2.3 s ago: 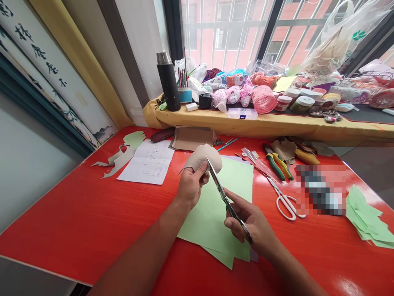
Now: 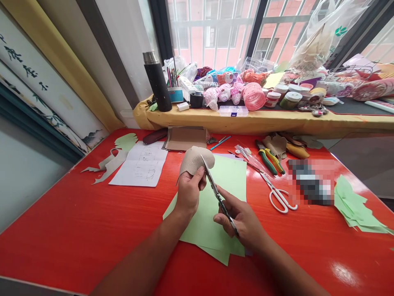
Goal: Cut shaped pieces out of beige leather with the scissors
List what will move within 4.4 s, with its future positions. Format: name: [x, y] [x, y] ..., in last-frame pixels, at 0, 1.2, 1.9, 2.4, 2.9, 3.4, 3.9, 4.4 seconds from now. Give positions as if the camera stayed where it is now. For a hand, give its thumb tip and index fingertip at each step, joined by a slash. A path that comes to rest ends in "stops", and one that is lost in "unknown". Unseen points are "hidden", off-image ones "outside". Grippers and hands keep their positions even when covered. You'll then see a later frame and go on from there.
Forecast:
beige scalloped leather piece: [196, 160] [197, 158] [193, 156] [190, 152] [219, 170] [222, 173] [246, 217] [225, 199]
black-handled metal scissors: [219, 197] [218, 199] [217, 198] [221, 196] [242, 181] [251, 186] [251, 176] [248, 178]
left hand: [207, 165]/[203, 177] [203, 166]/[195, 177] [197, 163]/[190, 175] [195, 159]/[190, 172] [228, 182]/[220, 197] [203, 161]/[211, 159] [220, 223]/[234, 183] [230, 179]/[227, 180]
right hand: [212, 214]/[211, 185] [215, 217]/[209, 187] [212, 215]/[210, 188] [214, 206]/[215, 184] [235, 185]/[233, 169] [242, 190]/[238, 164] [247, 189]/[240, 165] [244, 186]/[239, 165]

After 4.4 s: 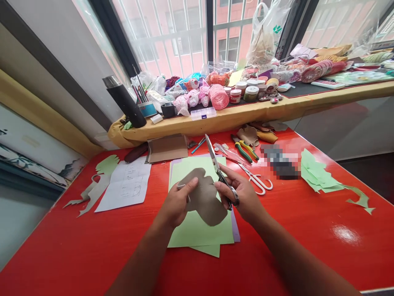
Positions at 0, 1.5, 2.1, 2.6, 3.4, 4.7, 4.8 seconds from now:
beige scalloped leather piece: [203, 197] [206, 191] [205, 207] [204, 209] [206, 207] [208, 217] [209, 218]
black-handled metal scissors: [220, 173] [221, 168] [212, 175] [211, 176] [214, 178] [209, 177] [206, 177]
left hand: [201, 178]/[203, 179] [202, 179]/[202, 175] [200, 182]/[198, 185] [199, 179]/[198, 189] [202, 190]/[194, 196] [210, 201]/[203, 206] [211, 202]/[203, 207]
right hand: [214, 181]/[213, 162] [215, 179]/[217, 159] [207, 190]/[208, 168] [207, 192]/[206, 170] [210, 189]/[209, 168] [206, 194]/[205, 170] [206, 197]/[203, 172]

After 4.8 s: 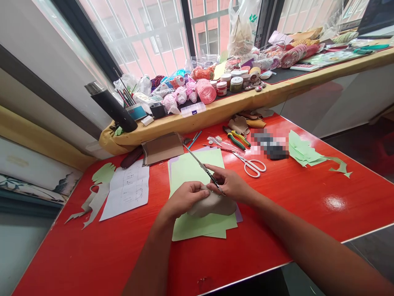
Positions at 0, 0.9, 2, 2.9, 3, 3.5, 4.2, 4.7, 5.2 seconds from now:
beige scalloped leather piece: [212, 205] [200, 185] [172, 168] [158, 169] [160, 171] [165, 170] stops
black-handled metal scissors: [205, 169] [219, 161] [207, 172] [198, 195] [197, 196] [198, 194] stops
left hand: [213, 190]/[206, 197] [197, 171]/[202, 172] [178, 164]/[172, 177] [159, 168]/[158, 172] [162, 169]/[160, 171] [167, 169]/[165, 173] stops
right hand: [207, 186]/[201, 165] [212, 168]/[215, 151] [207, 186]/[203, 165] [198, 213]/[192, 192] [198, 213]/[192, 192] [197, 210]/[193, 190] [198, 209]/[194, 190] [204, 210]/[196, 189] [202, 210]/[195, 189]

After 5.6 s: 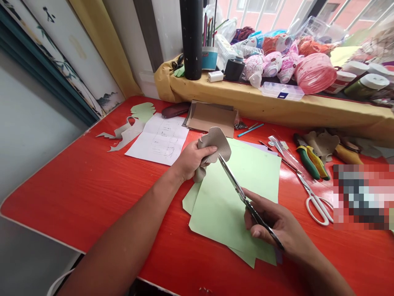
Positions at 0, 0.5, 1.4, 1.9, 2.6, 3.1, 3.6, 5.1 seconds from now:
left hand: [219, 148]/[208, 152] [219, 148]/[208, 153] [223, 151]/[217, 152] [222, 150]/[216, 152] [216, 150]/[211, 150] stops

